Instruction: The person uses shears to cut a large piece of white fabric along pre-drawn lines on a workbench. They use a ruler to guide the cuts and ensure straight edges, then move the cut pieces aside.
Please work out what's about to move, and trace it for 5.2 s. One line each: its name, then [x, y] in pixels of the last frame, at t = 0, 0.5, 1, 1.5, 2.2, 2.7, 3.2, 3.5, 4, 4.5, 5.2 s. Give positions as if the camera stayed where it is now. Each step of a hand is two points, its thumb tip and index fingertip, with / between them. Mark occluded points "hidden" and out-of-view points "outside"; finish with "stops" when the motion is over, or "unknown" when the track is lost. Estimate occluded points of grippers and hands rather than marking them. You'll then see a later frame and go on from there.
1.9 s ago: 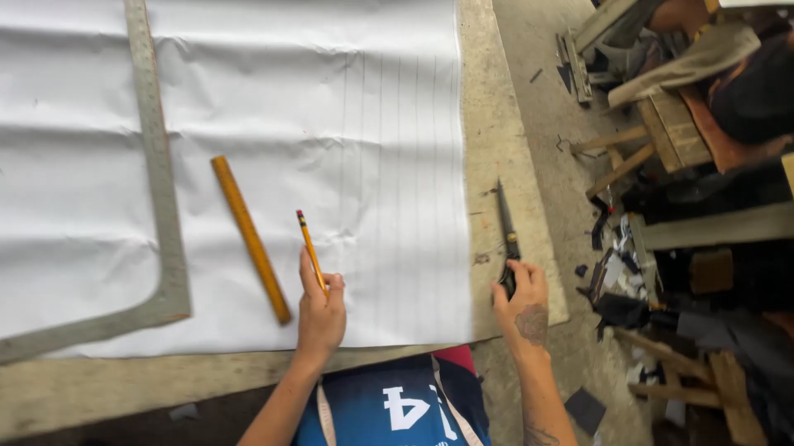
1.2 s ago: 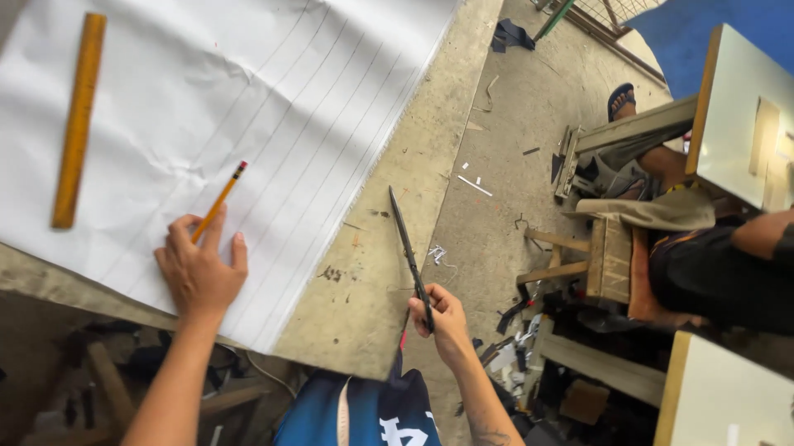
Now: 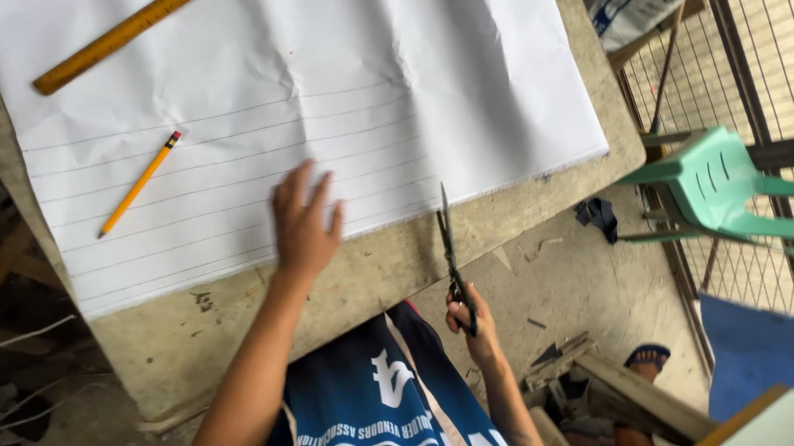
black tailor's shears: [454, 268] [451, 242] [451, 242] [446, 222] [447, 220] [446, 220] [453, 224] [453, 238] [454, 235] stops
metal L-square ruler: outside outside outside outside outside outside outside outside outside outside [261, 77]
left hand: [338, 203]/[331, 176] [396, 193]/[383, 160] [394, 194]/[383, 156] [395, 193]/[382, 155] [395, 195]/[383, 154] [395, 194]/[383, 155] [261, 40]/outside outside outside [111, 29]/[77, 5] [194, 142]/[177, 126]
right hand: [448, 303]/[448, 297] [447, 282]/[452, 281] [450, 282]/[461, 283] [444, 259]/[456, 262] [444, 256]/[458, 260] [444, 256]/[458, 260] [448, 259]/[463, 260] [450, 271]/[461, 274] [453, 267]/[458, 267] [457, 262]/[456, 265] [459, 263]/[457, 264]

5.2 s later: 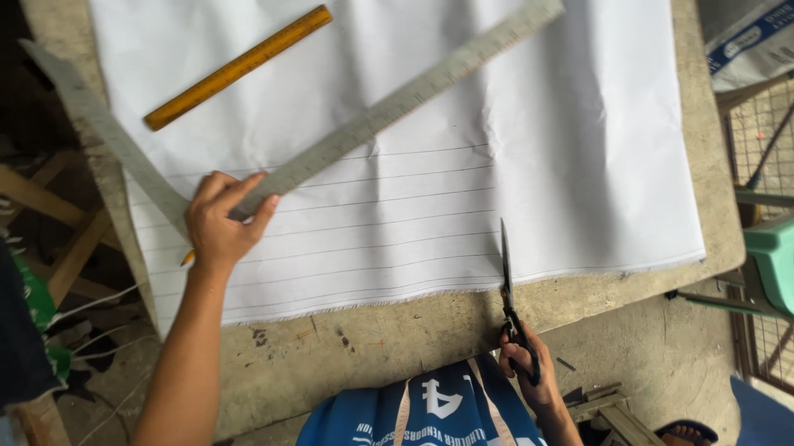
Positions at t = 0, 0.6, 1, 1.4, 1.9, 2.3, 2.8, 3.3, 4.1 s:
black tailor's shears: [510, 307] [539, 357] [565, 352] [549, 330] [599, 250] [559, 241] [555, 238] [577, 244] [576, 245]
metal L-square ruler: [347, 139] [336, 297] [335, 315] [340, 307] [334, 283] [307, 307] [314, 301] [319, 297] [337, 304]
left hand: [275, 196]/[262, 178] [271, 295]/[261, 310] [261, 295]/[247, 324] [242, 284]/[236, 284] [203, 305]/[152, 311] [181, 309]/[150, 316] [182, 310]/[153, 314] [179, 313]/[153, 316] [188, 326]/[166, 330]
right hand: [506, 344]/[503, 340] [541, 409]/[539, 395] [559, 398]/[562, 389] [548, 377]/[547, 365] [579, 307]/[587, 293] [547, 288]/[553, 283] [544, 285]/[553, 281] [560, 291]/[568, 285] [562, 290]/[570, 292]

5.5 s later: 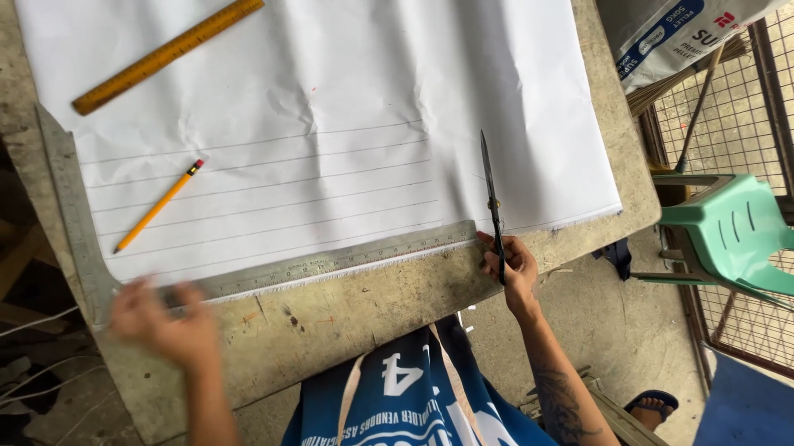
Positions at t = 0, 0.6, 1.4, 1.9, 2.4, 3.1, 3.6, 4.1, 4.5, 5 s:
black tailor's shears: [493, 208] [548, 242] [510, 289] [509, 281] [501, 273] [502, 266] [496, 252] [498, 237] [493, 201] [486, 154]
left hand: [169, 281]/[153, 274] [475, 233]/[480, 210] [492, 247]/[483, 211] [489, 244]/[477, 218] [479, 242]/[479, 227] [484, 242]/[478, 227] [482, 242]/[476, 229] [482, 236]/[476, 228] stops
right hand: [485, 256]/[489, 249] [536, 288]/[535, 284] [523, 337]/[518, 337] [522, 330]/[517, 329] [509, 319]/[507, 321] [507, 312]/[507, 311] [505, 298]/[499, 299] [501, 274]/[499, 277] [496, 236]/[493, 242] [489, 185]/[488, 198]

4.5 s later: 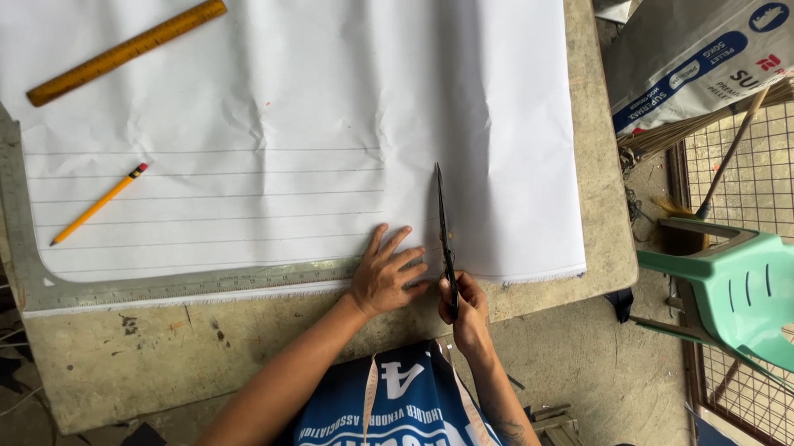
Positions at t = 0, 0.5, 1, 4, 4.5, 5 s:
black tailor's shears: [447, 243] [442, 194] [435, 129] outside outside [548, 198]
right hand: [443, 281]/[440, 286] [439, 228]/[438, 241] [430, 159]/[438, 178] outside unknown

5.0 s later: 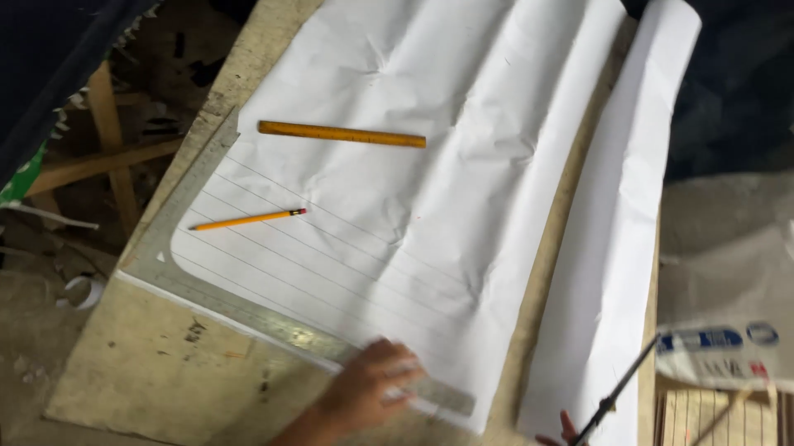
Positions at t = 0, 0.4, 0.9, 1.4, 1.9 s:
black tailor's shears: [607, 404] outside [182, 406] [155, 287] [270, 61]
left hand: [410, 391]/[419, 374] [174, 254]/[183, 240] outside/[180, 427] [100, 319]/[131, 294] [241, 74]/[256, 62]
right hand: [554, 437]/[556, 424] outside outside/[150, 427] [96, 390]/[120, 373] [267, 347]/[284, 347]

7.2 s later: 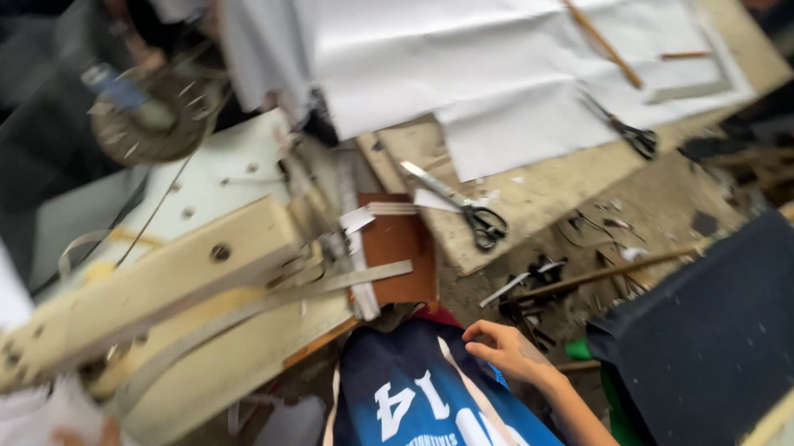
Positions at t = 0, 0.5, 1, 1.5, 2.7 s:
black tailor's shears: [619, 126] [619, 126] [619, 126] [619, 126] [738, 114]
metal L-square ruler: [717, 56] [717, 56] [717, 56] [717, 56] [734, 6]
right hand: [469, 347]/[467, 346] [506, 331]/[501, 331] [642, 265]/[637, 263] [679, 157]/[679, 148] [739, 134]/[731, 135]

